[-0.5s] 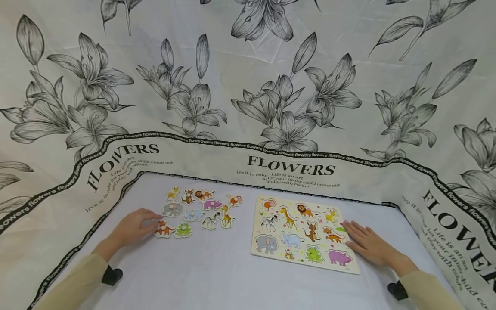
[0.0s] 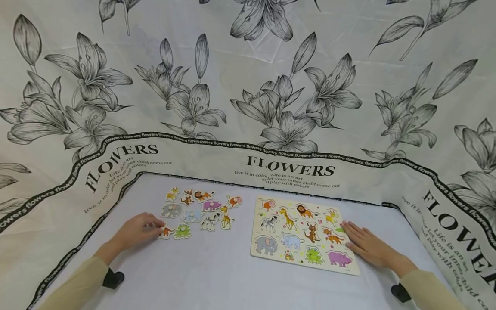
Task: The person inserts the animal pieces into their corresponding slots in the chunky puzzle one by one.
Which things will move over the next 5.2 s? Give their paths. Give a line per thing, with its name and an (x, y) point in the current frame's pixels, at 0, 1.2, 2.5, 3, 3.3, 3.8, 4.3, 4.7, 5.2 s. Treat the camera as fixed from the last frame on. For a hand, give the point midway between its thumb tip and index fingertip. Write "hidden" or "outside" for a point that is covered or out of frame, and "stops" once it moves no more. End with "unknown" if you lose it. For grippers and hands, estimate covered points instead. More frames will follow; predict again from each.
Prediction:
orange fox puzzle piece: (164, 232) (165, 232) (165, 231) (165, 231) (168, 229) (184, 228) (207, 229) (217, 227) (233, 225)
left hand: (172, 228) (173, 229) (174, 229) (172, 228) (176, 227) (192, 226) (213, 227) (224, 224) (240, 222)

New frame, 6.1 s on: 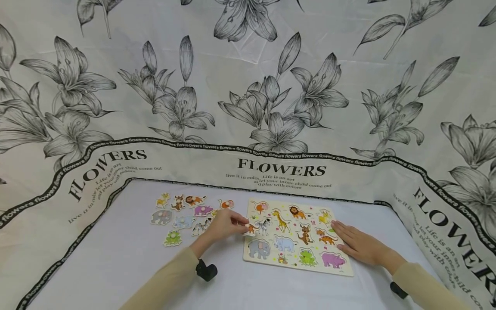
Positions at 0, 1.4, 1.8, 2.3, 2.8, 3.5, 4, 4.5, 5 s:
orange fox puzzle piece: (250, 229) (287, 231) (297, 230) (307, 233) (316, 231) (323, 235) (328, 238) stops
left hand: (256, 226) (294, 228) (303, 226) (314, 229) (322, 228) (330, 233) (335, 235) stops

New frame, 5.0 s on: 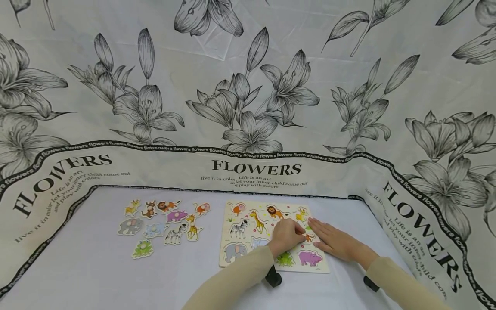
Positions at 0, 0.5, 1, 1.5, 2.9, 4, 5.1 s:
left hand: (312, 234) (311, 235) (310, 237) (296, 234) (249, 226) (208, 220) (167, 209)

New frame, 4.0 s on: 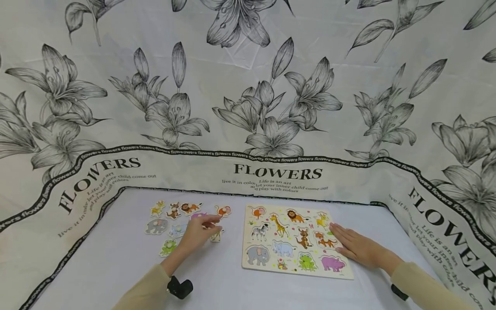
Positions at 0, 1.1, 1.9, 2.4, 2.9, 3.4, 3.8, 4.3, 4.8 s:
left hand: (230, 222) (191, 210) (175, 200) (168, 199) (166, 201) (166, 205) (167, 206) stops

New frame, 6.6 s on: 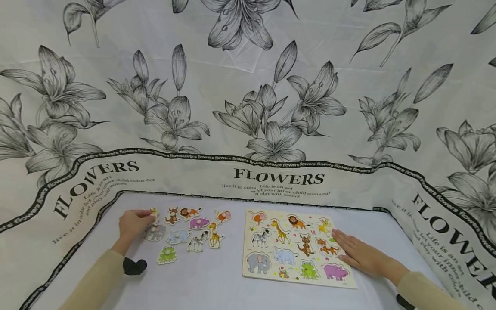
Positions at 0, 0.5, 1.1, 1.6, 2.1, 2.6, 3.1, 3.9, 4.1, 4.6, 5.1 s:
yellow rabbit puzzle piece: (153, 214) (164, 214) (180, 214) (197, 216) (212, 218) (229, 219) (249, 219) (273, 221) (279, 222) (290, 222) (301, 223)
left hand: (161, 215) (171, 215) (188, 216) (204, 217) (219, 219) (237, 220) (256, 221) (282, 223) (286, 224) (297, 225) (308, 224)

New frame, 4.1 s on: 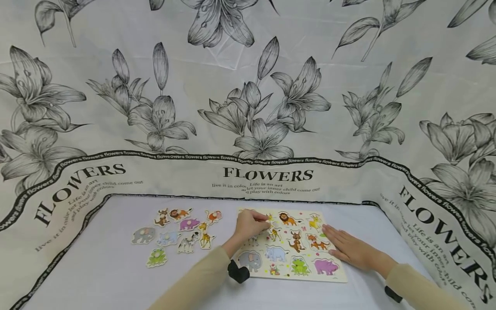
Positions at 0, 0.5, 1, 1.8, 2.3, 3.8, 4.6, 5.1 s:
yellow rabbit puzzle piece: (269, 220) (280, 220) (291, 220) (303, 219) (311, 219) (317, 221) stops
left hand: (276, 221) (287, 222) (299, 221) (310, 220) (317, 220) (323, 221) (322, 221) (324, 225)

